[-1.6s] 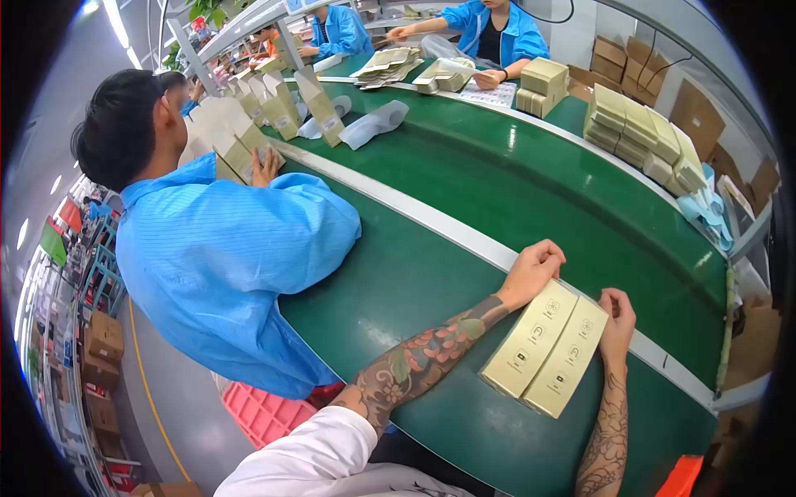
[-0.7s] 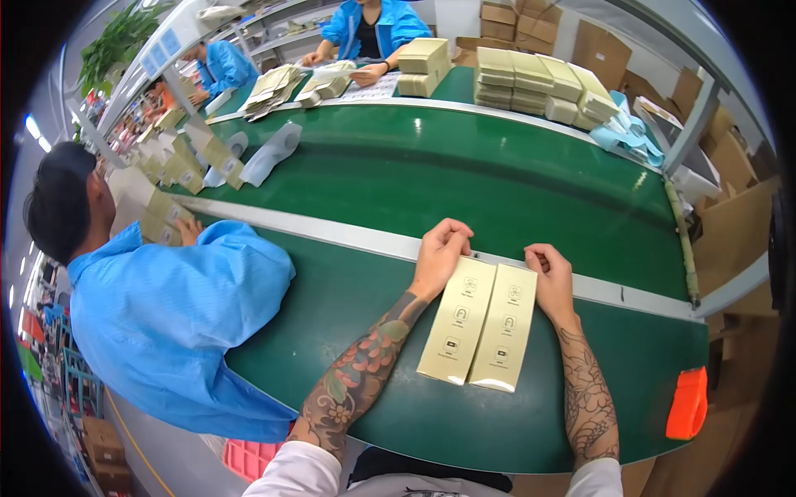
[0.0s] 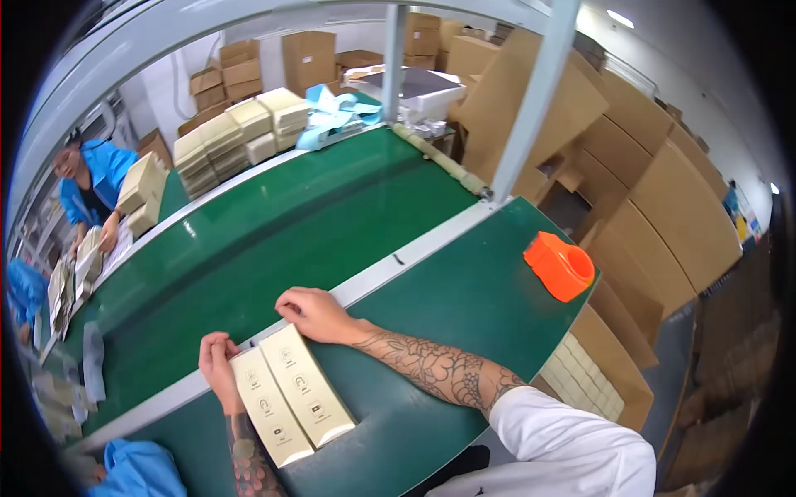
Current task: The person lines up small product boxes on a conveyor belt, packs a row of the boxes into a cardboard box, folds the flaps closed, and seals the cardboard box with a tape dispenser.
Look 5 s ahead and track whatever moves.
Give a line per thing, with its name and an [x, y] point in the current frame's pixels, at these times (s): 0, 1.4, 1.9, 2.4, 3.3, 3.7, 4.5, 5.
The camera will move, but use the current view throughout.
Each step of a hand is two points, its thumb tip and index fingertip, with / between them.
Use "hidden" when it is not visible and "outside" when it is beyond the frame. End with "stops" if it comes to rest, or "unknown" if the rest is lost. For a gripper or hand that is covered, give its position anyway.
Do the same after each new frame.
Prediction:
left hand: [218, 335]/[224, 337] [234, 334]/[238, 330] [233, 334]/[238, 331] [233, 335]/[238, 331] [232, 335]/[238, 331] [233, 334]/[237, 331] [184, 338]/[177, 326] [188, 347]/[182, 328]

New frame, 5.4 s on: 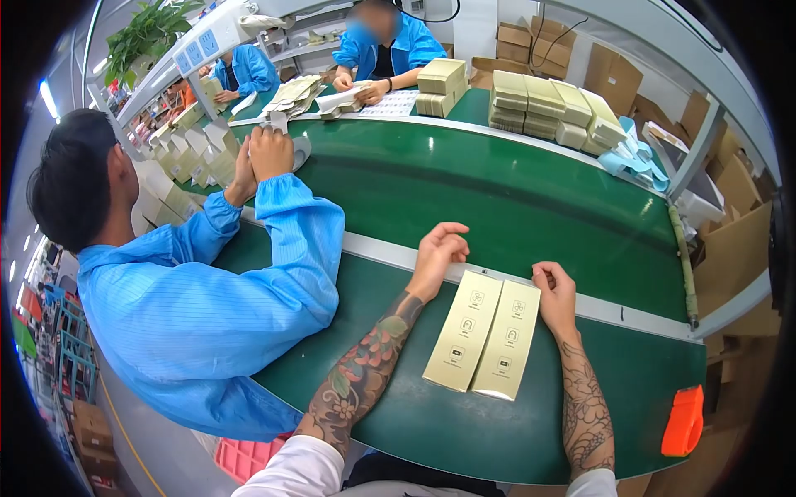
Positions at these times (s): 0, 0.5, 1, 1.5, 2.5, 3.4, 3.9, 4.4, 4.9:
small pale gold product box: hidden hidden hidden [287, 192] [287, 192] [428, 317] [440, 328] stops
left hand: [458, 239]/[463, 227] [429, 229]/[434, 215] [430, 231]/[433, 220] [432, 229]/[434, 214] [440, 224]/[435, 200] [452, 296]/[430, 267] [373, 290]/[382, 260] [458, 323]/[466, 294] [465, 256]/[466, 252]
right hand: [536, 269]/[535, 270] [535, 270]/[534, 270] [535, 271]/[535, 271] [535, 271]/[534, 271] [558, 223]/[533, 218] [555, 221]/[523, 219] [667, 264]/[652, 278] [633, 252]/[617, 252] [535, 239]/[532, 247]

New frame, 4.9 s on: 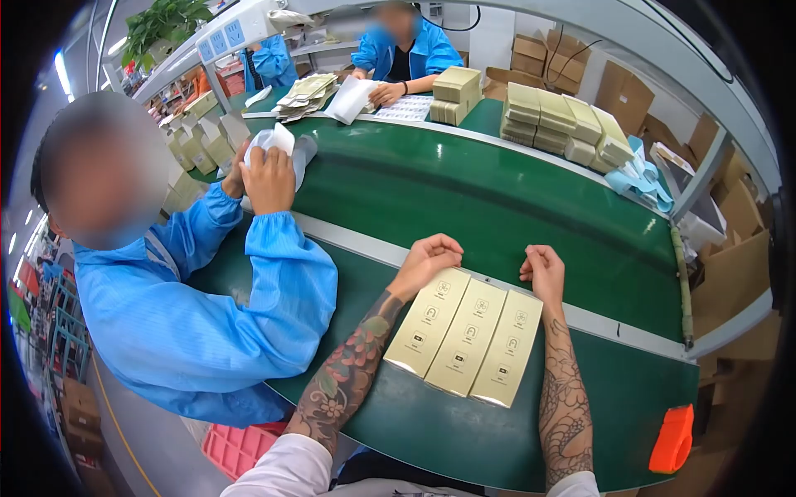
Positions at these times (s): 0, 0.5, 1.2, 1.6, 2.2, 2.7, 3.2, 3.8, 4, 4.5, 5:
small pale gold product box: [509, 348] [509, 348] [509, 348] [509, 348] [509, 348] [509, 348] [509, 348] [518, 355] [525, 358] stops
small pale gold product box: [468, 337] [468, 337] [468, 337] [468, 337] [468, 337] [468, 337] [468, 337] [476, 344] [483, 348] stops
small pale gold product box: [428, 321] [428, 321] [428, 321] [428, 321] [428, 321] [428, 321] [428, 321] [436, 329] [442, 333] stops
small pale gold product box: [271, 174] [271, 174] [271, 174] [271, 174] [271, 174] [364, 263] [394, 295] [395, 310] [395, 315] [397, 317] [404, 319]
left hand: [457, 256]/[459, 253] [450, 251]/[451, 254] [442, 241]/[441, 244] [427, 219]/[426, 222] [416, 204]/[412, 201] [382, 244]/[372, 214] [433, 282]/[430, 253] [440, 288]/[439, 268] [443, 290]/[444, 273] [443, 289]/[446, 269] [351, 182]/[330, 167]
right hand: [528, 247]/[525, 254] [530, 245]/[526, 251] [551, 239]/[539, 263] [551, 239]/[540, 263] unknown

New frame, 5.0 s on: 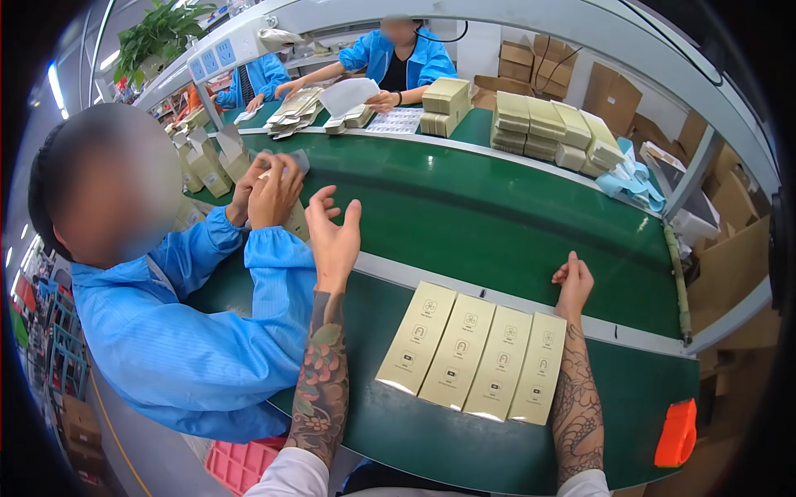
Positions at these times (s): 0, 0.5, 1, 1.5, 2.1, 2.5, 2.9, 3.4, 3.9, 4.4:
small pale gold product box: [291, 214] [291, 214] [291, 214] [291, 214] [379, 321] [387, 329] [385, 324] [385, 327] stops
left hand: [357, 203]/[334, 188] [346, 203]/[319, 187] [346, 203]/[321, 188] [371, 217]/[351, 193] [408, 299]/[409, 265] [419, 303]/[438, 276] [424, 291]/[437, 280] [423, 291]/[437, 287] [424, 292]/[436, 290] [430, 305]/[438, 291]
right hand: [574, 251]/[565, 271] [575, 250]/[565, 270] [575, 251]/[565, 270] [576, 250]/[568, 270] [574, 251]/[565, 270] [574, 250]/[566, 269] [590, 248]/[579, 263] [598, 248]/[588, 262] [607, 259]/[597, 271] [587, 310]/[572, 311]

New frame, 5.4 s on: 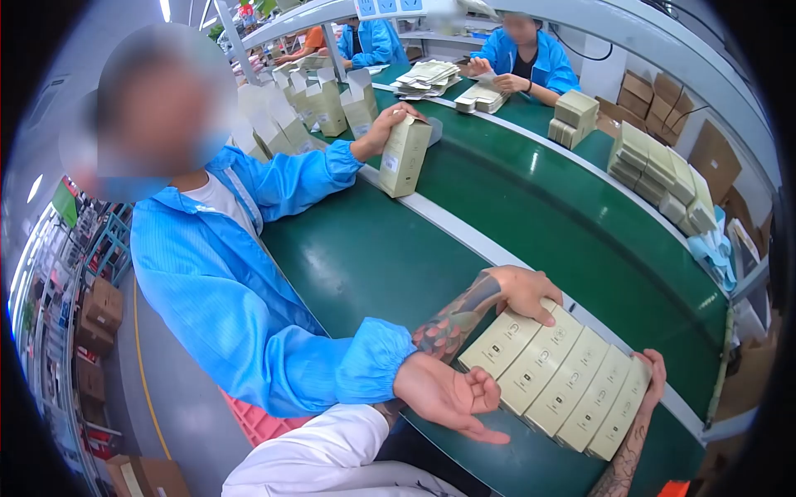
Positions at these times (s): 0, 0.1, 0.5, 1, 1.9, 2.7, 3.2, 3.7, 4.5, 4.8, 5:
small pale gold product box: [619, 408] [620, 409] [621, 414] [621, 413] [621, 412] [621, 412] [622, 412] [623, 412] [659, 409] stops
small pale gold product box: [504, 340] [505, 341] [505, 342] [508, 340] [504, 345] [503, 346] [503, 348] [534, 346] stops
small pale gold product box: [404, 157] [404, 157] [404, 157] [404, 157] [404, 157] [404, 157] [404, 157] [459, 286] [486, 318] stops
left hand: [490, 374]/[520, 392] [492, 383]/[522, 398] [552, 326]/[558, 310] [552, 326]/[555, 313] [551, 326]/[559, 306] [551, 326]/[558, 293] [551, 327]/[558, 290] [487, 251]/[494, 214] [525, 293]/[541, 276] [502, 274]/[511, 235] [506, 295]/[516, 256]
right hand: [658, 361]/[646, 352] [657, 362]/[645, 353] [656, 365]/[640, 363] [645, 365]/[637, 361] [665, 357]/[646, 356] [662, 359]/[646, 358] [662, 359]/[645, 358] [657, 360]/[642, 359] [570, 415]/[607, 364] [533, 431]/[568, 371] [538, 434]/[570, 373]

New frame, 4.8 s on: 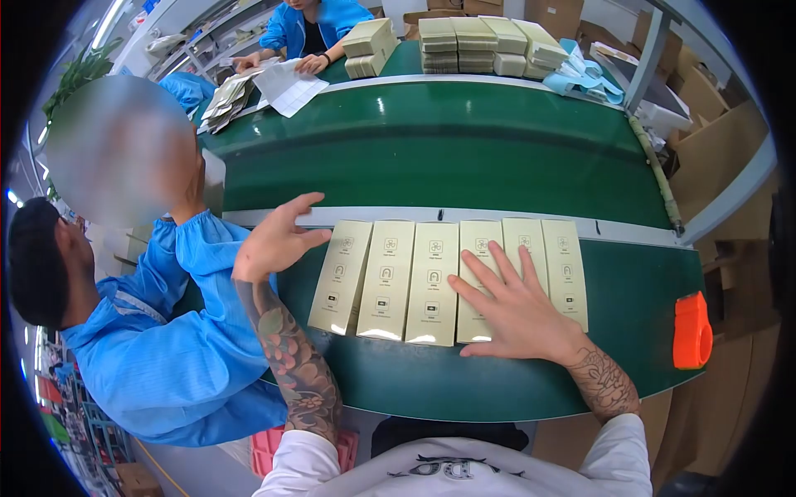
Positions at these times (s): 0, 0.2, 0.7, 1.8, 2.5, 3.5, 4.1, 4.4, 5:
small pale gold product box: [566, 273] [566, 273] [566, 273] [594, 291] [580, 305] [587, 308] [589, 310] [605, 310] [615, 319]
small pale gold product box: [526, 267] [526, 267] [526, 267] [526, 267] [538, 306] [542, 310] [546, 310] [574, 305] [593, 325]
small pale gold product box: [341, 277] [343, 278] [368, 284] [394, 289] stops
small pale gold product box: hidden hidden hidden [224, 189] [224, 189] [224, 189] [224, 189] [303, 226] [355, 290]
left hand: [331, 234]/[324, 193] [351, 248]/[346, 206] [377, 251]/[391, 221] [420, 219]/[426, 222] [417, 210]/[424, 224] [408, 198]/[412, 206] [401, 192]/[400, 189] [325, 206]/[310, 180] [399, 271]/[359, 236]
right hand: [467, 353]/[457, 278] [474, 352]/[461, 279] [475, 337]/[477, 264] [574, 239]/[567, 207] [550, 249]/[556, 231] stops

